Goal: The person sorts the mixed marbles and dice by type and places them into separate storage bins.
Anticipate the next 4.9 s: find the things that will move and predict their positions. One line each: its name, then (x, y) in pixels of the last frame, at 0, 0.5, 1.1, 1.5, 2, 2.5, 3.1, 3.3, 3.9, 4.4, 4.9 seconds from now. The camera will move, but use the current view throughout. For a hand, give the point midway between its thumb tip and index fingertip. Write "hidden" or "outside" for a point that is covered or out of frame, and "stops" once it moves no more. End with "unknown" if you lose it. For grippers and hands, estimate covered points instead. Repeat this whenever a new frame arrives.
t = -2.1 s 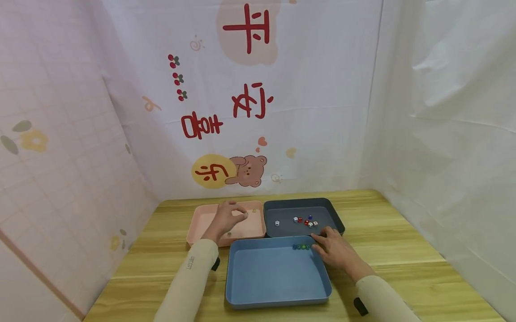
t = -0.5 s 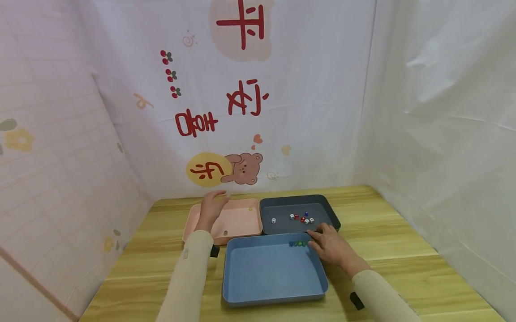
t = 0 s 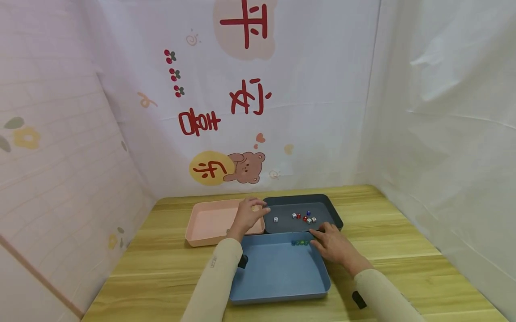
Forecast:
blue glass marble: (294, 242) (294, 242) (294, 242) (294, 242) (294, 244) (293, 245) (285, 225) (267, 214) (221, 208) (229, 229) (229, 229)
left hand: (268, 208) (287, 233) (290, 242) (293, 245) (294, 249) (294, 250) (284, 228) (268, 216) (222, 210) (223, 205) (242, 200)

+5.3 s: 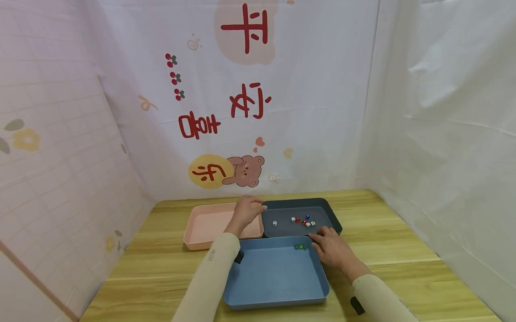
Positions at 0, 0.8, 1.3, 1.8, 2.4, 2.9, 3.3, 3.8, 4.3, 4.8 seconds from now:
green glass marble: (296, 247) (296, 247) (296, 247) (297, 248) (296, 246) (273, 217) (230, 206) (231, 233) stops
left hand: (266, 206) (295, 238) (297, 247) (296, 252) (296, 249) (272, 220) (231, 208) (223, 210) (237, 207) (273, 213)

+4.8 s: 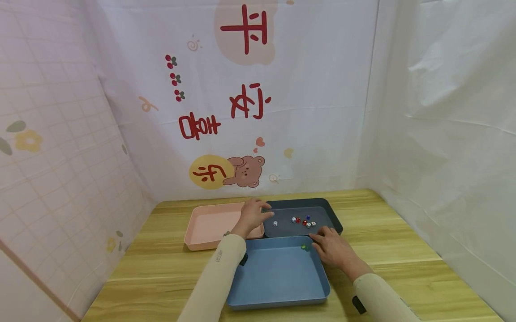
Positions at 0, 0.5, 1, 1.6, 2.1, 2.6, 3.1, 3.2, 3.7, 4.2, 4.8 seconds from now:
yellow-green glass marble: (303, 247) (303, 247) (303, 247) (304, 249) (302, 245) (286, 222) (247, 209) (242, 208) (231, 215) (233, 233) (233, 233)
left hand: (273, 213) (299, 236) (306, 248) (304, 253) (303, 248) (286, 225) (247, 210) (242, 211) (229, 216) (234, 212) (261, 208)

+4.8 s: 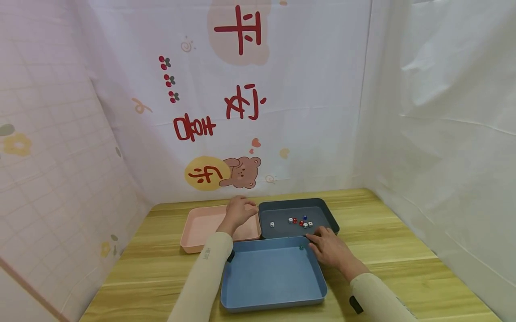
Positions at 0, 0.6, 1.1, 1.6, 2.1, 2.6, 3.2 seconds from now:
dark green glass marble: (302, 248) (302, 248) (302, 248) (301, 249) (295, 237) (261, 212) (224, 217)
left hand: (257, 209) (294, 234) (302, 248) (303, 254) (297, 241) (261, 214) (224, 219)

